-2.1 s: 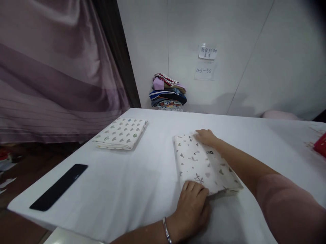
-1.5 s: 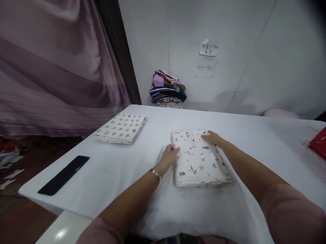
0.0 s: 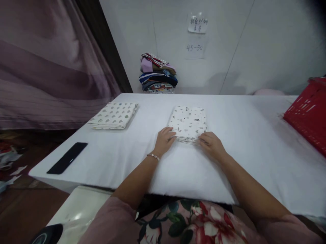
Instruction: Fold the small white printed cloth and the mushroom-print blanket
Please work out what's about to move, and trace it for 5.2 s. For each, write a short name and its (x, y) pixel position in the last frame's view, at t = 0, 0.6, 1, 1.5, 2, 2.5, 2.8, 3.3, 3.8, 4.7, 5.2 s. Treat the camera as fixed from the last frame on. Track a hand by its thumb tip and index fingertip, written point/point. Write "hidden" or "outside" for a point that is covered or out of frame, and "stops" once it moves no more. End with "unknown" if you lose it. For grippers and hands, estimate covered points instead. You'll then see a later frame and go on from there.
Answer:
left hand: (174, 137)/(176, 134) (176, 138)/(178, 133) (176, 137)/(178, 134) (175, 137)/(178, 133) (177, 135)/(177, 134) (166, 134)/(171, 131) stops
right hand: (199, 142)/(197, 139) (203, 141)/(197, 138) (203, 139)/(198, 136) (203, 138)/(198, 135) (203, 138)/(198, 135) (204, 142)/(197, 140) (205, 143)/(198, 143) (208, 134)/(208, 138) (202, 136)/(204, 139) (203, 137)/(204, 139) (202, 136)/(203, 136)

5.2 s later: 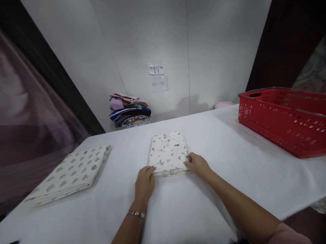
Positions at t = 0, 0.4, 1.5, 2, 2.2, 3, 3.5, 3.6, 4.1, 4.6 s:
left hand: (150, 175)/(156, 169) (150, 175)/(155, 169) (183, 150)/(181, 152) (182, 150)/(182, 150) (186, 149)/(183, 153) (182, 143)/(179, 138) (180, 135)/(179, 135) (181, 135)/(179, 136) (183, 136)/(180, 136) (184, 138)/(182, 138)
right hand: (187, 163)/(188, 161) (191, 163)/(187, 157) (192, 154)/(191, 155) (190, 157)/(190, 159) (191, 156)/(190, 159) (188, 158)/(190, 161) stops

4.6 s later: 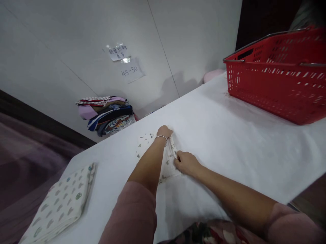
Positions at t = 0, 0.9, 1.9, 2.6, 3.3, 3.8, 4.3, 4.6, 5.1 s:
folded white blanket with small mixed prints: (157, 154) (158, 154) (158, 155) (156, 161) (157, 161) (154, 162) (148, 163) (144, 168) (144, 167)
left hand: (171, 133)/(169, 132) (170, 130)/(167, 132) (147, 150)/(143, 146) (141, 160)/(134, 155) (152, 159)/(146, 153) (143, 166)/(136, 160) (134, 171)/(127, 165) (164, 185)/(162, 179) (168, 187)/(166, 180)
right hand: (176, 160)/(178, 161) (175, 160)/(177, 157) (165, 144)/(167, 136) unknown

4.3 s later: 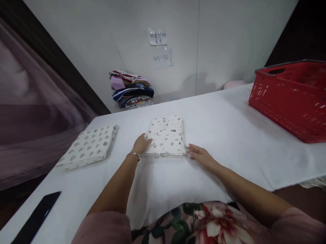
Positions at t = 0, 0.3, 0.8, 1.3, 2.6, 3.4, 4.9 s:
left hand: (151, 139)/(146, 133) (178, 152)/(176, 148) (180, 155)/(179, 150) (179, 152)/(180, 152) (179, 152)/(181, 152) (179, 152)/(181, 149) (181, 156)/(183, 150)
right hand: (189, 154)/(187, 145) (186, 154)/(187, 154) (185, 153)/(186, 155) (182, 156)/(184, 160) (183, 153)/(184, 158) stops

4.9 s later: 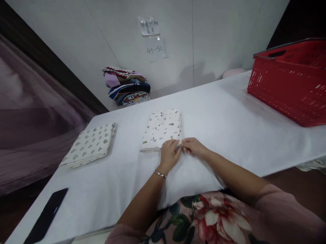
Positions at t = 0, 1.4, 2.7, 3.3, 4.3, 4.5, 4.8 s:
left hand: (179, 148)/(181, 142) (177, 144)/(180, 140) (175, 142)/(177, 138) (175, 143)/(177, 138) (169, 138)/(172, 132) (170, 139)/(174, 133) (172, 141)/(176, 135)
right hand: (182, 145)/(184, 147) (181, 142)/(184, 139) (183, 146)/(183, 147) (181, 143)/(184, 141) (182, 146)/(181, 146) (179, 147)/(179, 150) (176, 146)/(181, 147)

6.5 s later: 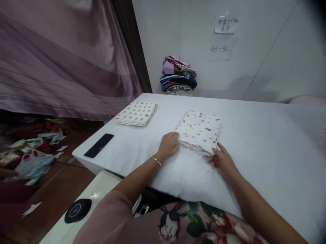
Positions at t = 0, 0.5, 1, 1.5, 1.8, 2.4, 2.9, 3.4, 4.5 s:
folded white blanket with small mixed prints: (199, 130) (199, 130) (195, 130) (195, 131) (195, 130) (195, 130) (195, 129) (192, 132) (195, 133)
left hand: (177, 145)/(181, 136) (177, 140)/(179, 133) (170, 136)/(174, 132) (169, 136)/(174, 130) (200, 147)/(202, 139) (204, 149)/(207, 143) (205, 151)/(208, 144) (205, 152)/(208, 144) (184, 130)/(181, 125)
right hand: (212, 148)/(216, 142) (212, 148)/(216, 143) (205, 151)/(213, 142) (203, 151)/(213, 145) (203, 150)/(213, 145) (205, 151)/(213, 145) (201, 138)/(198, 129) (200, 129)/(204, 122) (215, 117)/(222, 115)

